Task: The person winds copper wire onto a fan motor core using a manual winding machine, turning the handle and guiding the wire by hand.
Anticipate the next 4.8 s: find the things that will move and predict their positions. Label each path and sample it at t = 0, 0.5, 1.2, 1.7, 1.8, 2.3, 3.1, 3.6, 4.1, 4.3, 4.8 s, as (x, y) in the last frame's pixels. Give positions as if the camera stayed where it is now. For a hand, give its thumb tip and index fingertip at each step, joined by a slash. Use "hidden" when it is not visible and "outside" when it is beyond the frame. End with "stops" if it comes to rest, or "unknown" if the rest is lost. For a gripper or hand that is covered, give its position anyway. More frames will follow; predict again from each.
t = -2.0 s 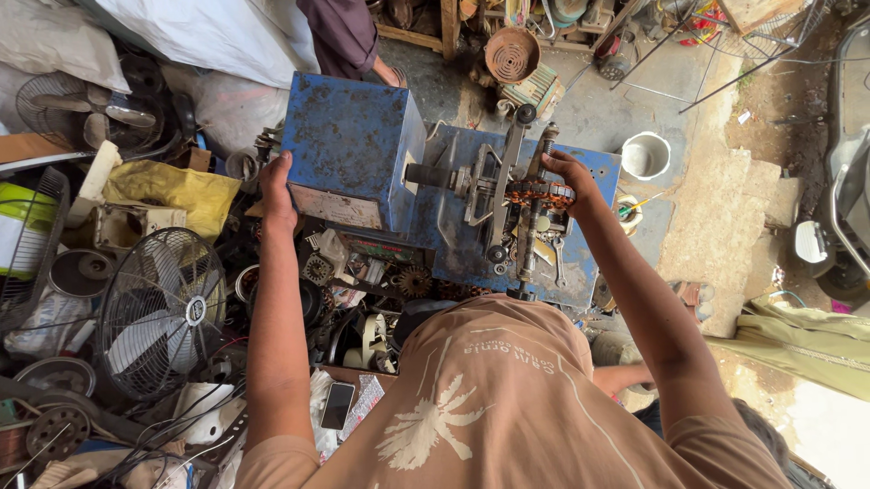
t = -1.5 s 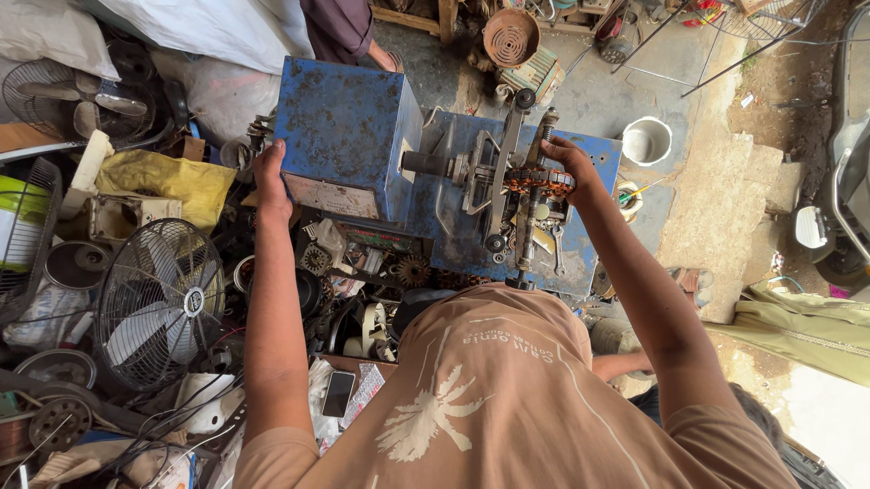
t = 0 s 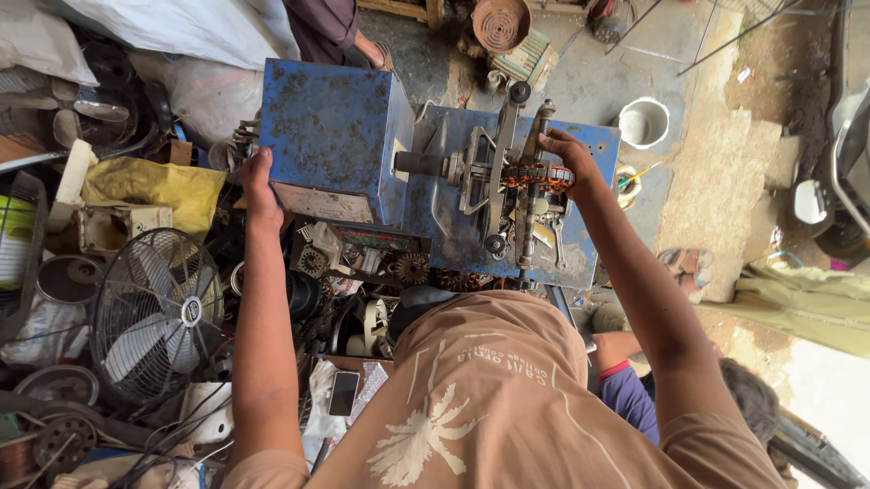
right hand: (542, 134)/(539, 128) (539, 133)/(540, 128) (536, 134)/(540, 131) (536, 135)/(534, 128) (535, 135)/(533, 128) (537, 134)/(538, 130) (539, 133)/(544, 128) (537, 129)/(538, 125) (534, 128)/(532, 126) (534, 128)/(529, 126) (550, 166)/(583, 152)

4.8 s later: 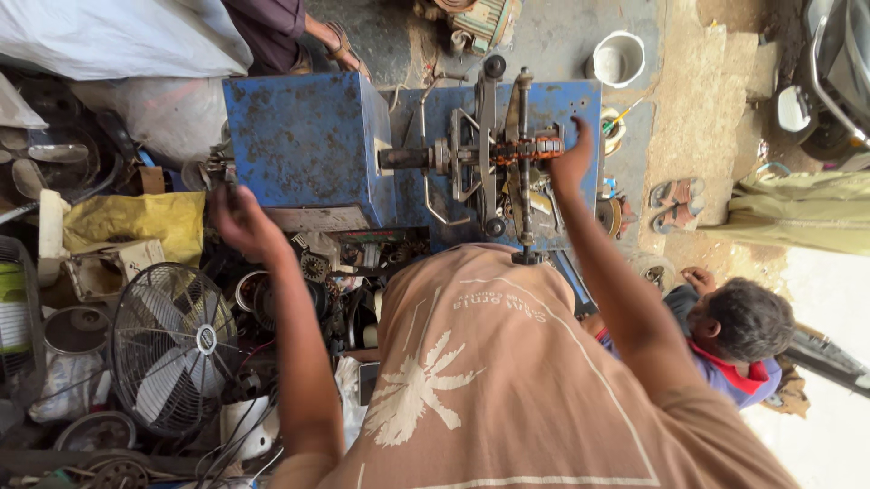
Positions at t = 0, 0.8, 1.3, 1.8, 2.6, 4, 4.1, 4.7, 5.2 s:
copper-wound fan motor core: (529, 148) (569, 148) (562, 144) (559, 148) (563, 155) (556, 143) (558, 143) (546, 148) (532, 149)
left hand: (248, 188)/(241, 180) (585, 113)/(588, 80) (527, 170)/(522, 159) (553, 171)/(547, 171) (534, 146)/(524, 150) (537, 81)/(530, 88) (530, 70)/(526, 78) (531, 64)/(524, 67) (535, 63)/(533, 65)
right hand: (543, 133)/(574, 113) (551, 161)/(583, 134) (555, 150)/(589, 115) (557, 155)/(575, 131) (544, 188)/(552, 167) (603, 134)/(588, 135) (603, 132)/(591, 134) (569, 130)/(561, 127) (541, 142)/(527, 143)

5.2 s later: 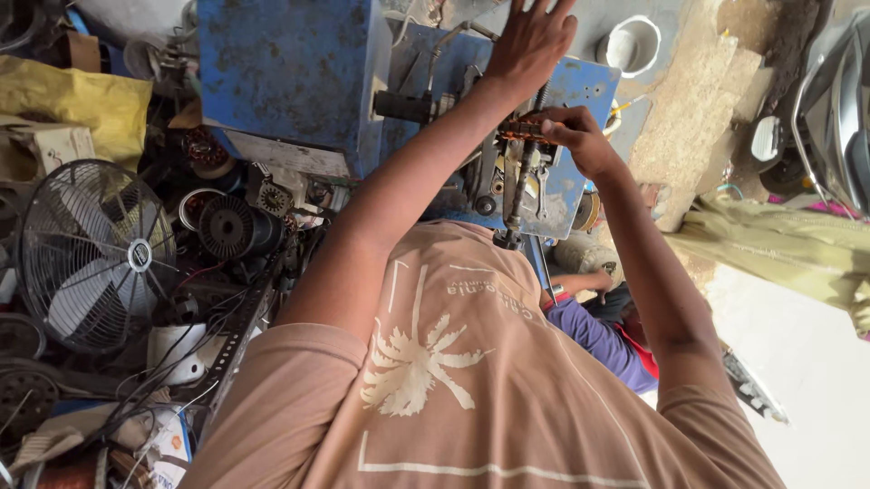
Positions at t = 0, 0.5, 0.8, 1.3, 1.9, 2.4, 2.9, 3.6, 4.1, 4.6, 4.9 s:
copper-wound fan motor core: (531, 130) (529, 136) (539, 133) (534, 139) (534, 129) (531, 140) (529, 140) (527, 145) (527, 143) (526, 147) (537, 175)
left hand: (556, 32)/(552, 34) (569, 75)/(585, 34) (124, 66)/(53, 10) (143, 96)/(152, 91) (317, 201)/(305, 190) (382, 199)/(388, 193) (213, 158)/(229, 145) (183, 109)/(185, 92) (192, 109)/(186, 91) (190, 110)/(193, 88) (173, 122)/(178, 85)
right hand: (543, 126)/(527, 122) (572, 108)/(546, 103) (622, 84)/(590, 78) (587, 86)/(566, 91) (561, 84)/(548, 96) (550, 95)/(541, 95) (538, 104)/(538, 93) (536, 104)/(538, 96) (537, 102)/(539, 95) (538, 106)/(539, 97) (552, 130)/(557, 113)

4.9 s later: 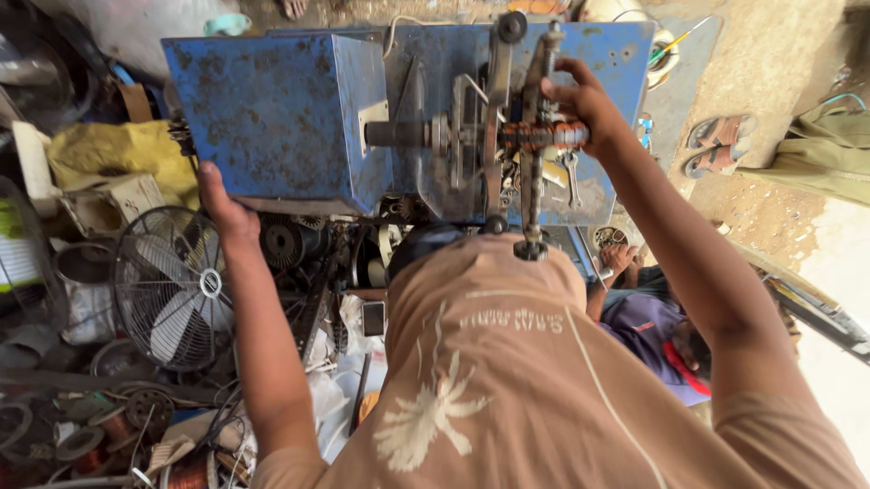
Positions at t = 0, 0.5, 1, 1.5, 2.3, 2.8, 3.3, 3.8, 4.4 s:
copper-wound fan motor core: (545, 134) (579, 172) (559, 137) (534, 112) (534, 105) stops
left hand: (205, 169)/(208, 140) (161, 200)/(171, 141) (217, 174)/(220, 144) (222, 156)/(228, 135) (218, 152)/(218, 139) (213, 152)/(218, 135) stops
right hand: (546, 83)/(552, 65) (588, 115)/(608, 67) (558, 84)/(560, 62) (530, 62)/(532, 58) (530, 56)/(533, 53) stops

